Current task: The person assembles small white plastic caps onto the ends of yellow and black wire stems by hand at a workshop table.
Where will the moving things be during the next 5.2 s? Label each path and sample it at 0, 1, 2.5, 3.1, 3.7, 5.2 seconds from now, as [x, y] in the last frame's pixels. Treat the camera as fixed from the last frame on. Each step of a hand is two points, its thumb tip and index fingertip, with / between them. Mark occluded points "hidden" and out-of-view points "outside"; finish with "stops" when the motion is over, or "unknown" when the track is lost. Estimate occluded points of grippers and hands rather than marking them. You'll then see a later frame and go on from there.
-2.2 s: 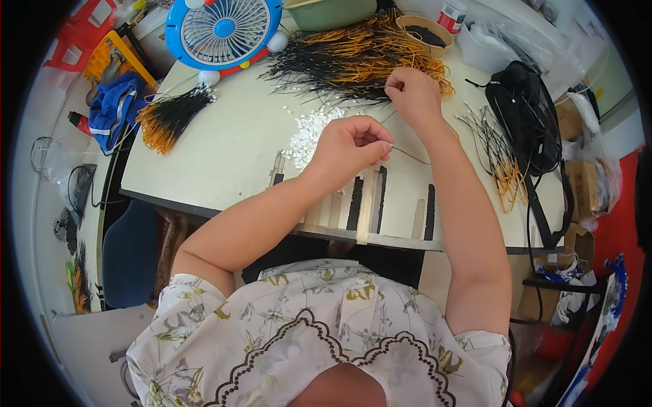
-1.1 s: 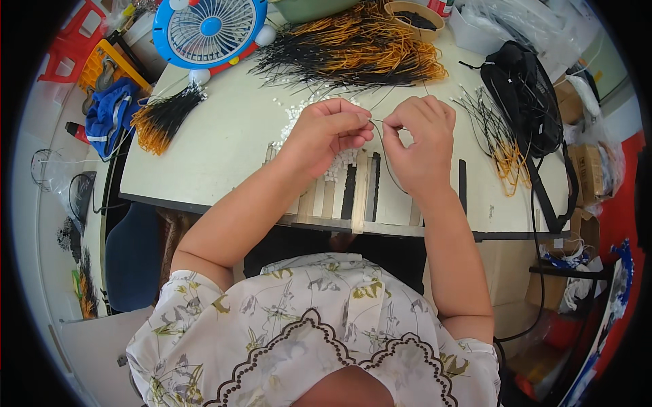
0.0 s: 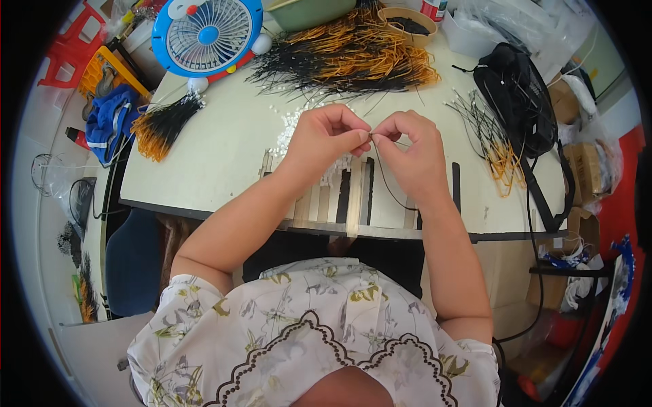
black and yellow wire stem: [395, 199] [497, 134] hidden hidden hidden hidden
black and yellow wire stem: [403, 144] [498, 134] hidden hidden hidden hidden
left hand: [364, 133]/[365, 130] [388, 63]/[381, 65] [351, 140]/[349, 138] [350, 120]/[349, 117] [363, 122]/[366, 116] [367, 128]/[370, 120]
right hand: [380, 137]/[384, 137] [504, 135]/[506, 126] [378, 144]/[376, 140] [387, 137]/[388, 137] stops

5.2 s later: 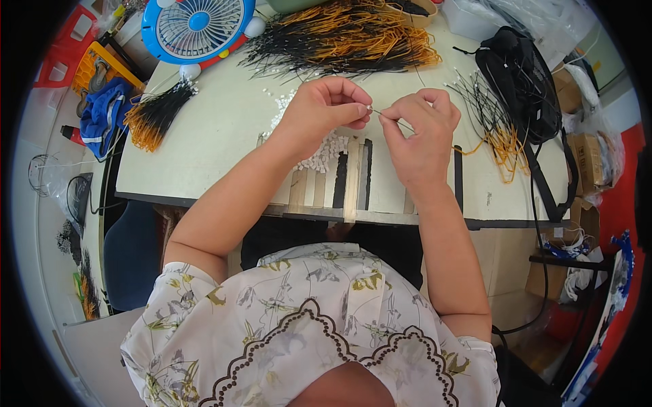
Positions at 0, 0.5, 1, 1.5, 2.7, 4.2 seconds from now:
black and yellow wire stem: [411, 129] [407, 131] [421, 145] [428, 147] [373, 177] [365, 181]
left hand: [365, 108]/[367, 100] [367, 114]/[368, 107] [358, 111]/[359, 105] [362, 111]/[364, 108] [354, 96]/[356, 92] [360, 104]/[362, 97]
right hand: [387, 118]/[390, 117] [384, 120]/[387, 118] [530, 138]/[529, 135] [489, 92]/[495, 103] [387, 115]/[393, 115] [377, 111]/[381, 111]

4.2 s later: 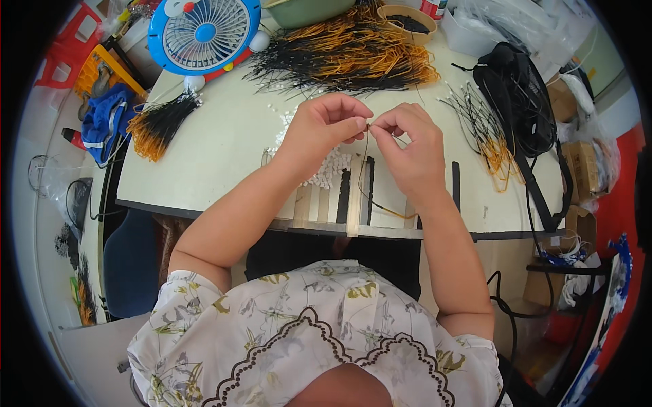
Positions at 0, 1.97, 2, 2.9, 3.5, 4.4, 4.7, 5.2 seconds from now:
black and yellow wire stem: hidden hidden hidden [429, 30] [409, 158] [394, 166] stops
left hand: [362, 122]/[365, 115] outside/[478, 387] outside/[481, 396] [372, 135]/[381, 111] [349, 151]/[355, 146] [348, 162]/[344, 158] [351, 161]/[344, 158] [353, 163]/[349, 159]
right hand: [379, 129]/[383, 129] [493, 95]/[499, 91] [476, 79]/[480, 72] [445, 50]/[451, 53] [437, 166]/[441, 155] [366, 167]/[368, 164] [367, 162]/[370, 162] [369, 161]/[371, 160]

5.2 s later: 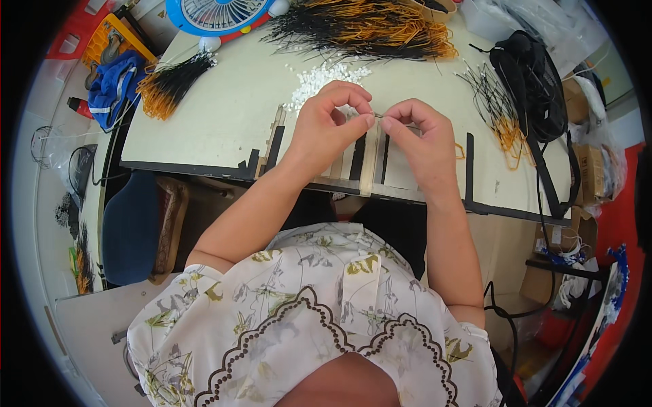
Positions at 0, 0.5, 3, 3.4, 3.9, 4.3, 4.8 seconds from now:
black and yellow wire stem: [415, 128] [429, 130] [416, 130] stops
left hand: [371, 122]/[367, 118] [339, 99]/[344, 95] [368, 118]/[371, 113] [365, 117]/[369, 111] [366, 117]/[371, 111] [368, 118]/[373, 112] [370, 121]/[376, 115]
right hand: [386, 121]/[388, 121] [400, 120]/[400, 120] [395, 126]/[401, 126] [392, 127]/[400, 128] [388, 126]/[397, 127] stops

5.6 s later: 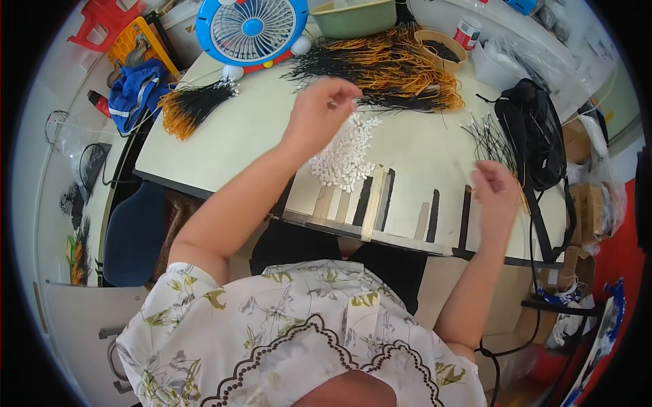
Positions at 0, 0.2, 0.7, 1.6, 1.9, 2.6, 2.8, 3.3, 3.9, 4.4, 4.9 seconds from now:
black and yellow wire stem: [489, 161] [509, 167] hidden hidden hidden hidden hidden hidden hidden hidden hidden
black and yellow wire stem: hidden hidden [358, 41] [448, 119] [446, 163] [418, 175] [419, 177] [433, 180] stops
left hand: [355, 107]/[358, 99] [359, 88]/[362, 81] [369, 25]/[370, 26] [451, 127]/[456, 118] [391, 148]/[385, 147] [377, 167]/[374, 158] [380, 167]/[376, 161] [368, 147]/[369, 145] [375, 143]/[373, 141] [389, 150]/[387, 149] [390, 156]/[394, 155]
right hand: [475, 174]/[475, 168] [514, 174]/[518, 167] [511, 176]/[521, 164] [455, 119]/[455, 110] [486, 173]/[485, 167] [399, 172]/[399, 171] [397, 173]/[397, 171] [416, 167]/[418, 168] [412, 170]/[417, 174] stops

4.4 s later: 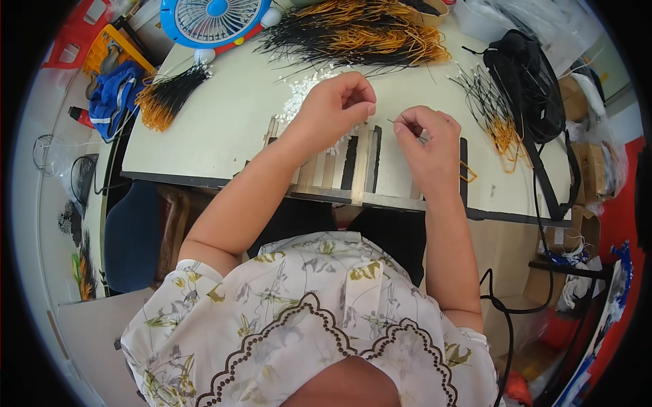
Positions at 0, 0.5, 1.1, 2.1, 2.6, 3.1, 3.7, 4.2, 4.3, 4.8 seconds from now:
black and yellow wire stem: [423, 138] [420, 135] [420, 136] [422, 135] [415, 141] [422, 130] [425, 131] [420, 133] [417, 132] [496, 102]
small white plastic cap: hidden [377, 115] hidden [379, 115] [380, 117] [378, 115] [380, 118] [383, 120] [365, 104] hidden
right hand: [400, 127]/[405, 129] [399, 126]/[400, 126] [400, 126]/[401, 126] [396, 122]/[395, 119] [395, 125]/[393, 119] [400, 125]/[404, 124] [400, 124]/[402, 123] [397, 125]/[403, 124] [402, 128]/[409, 128] [495, 103]/[496, 102]

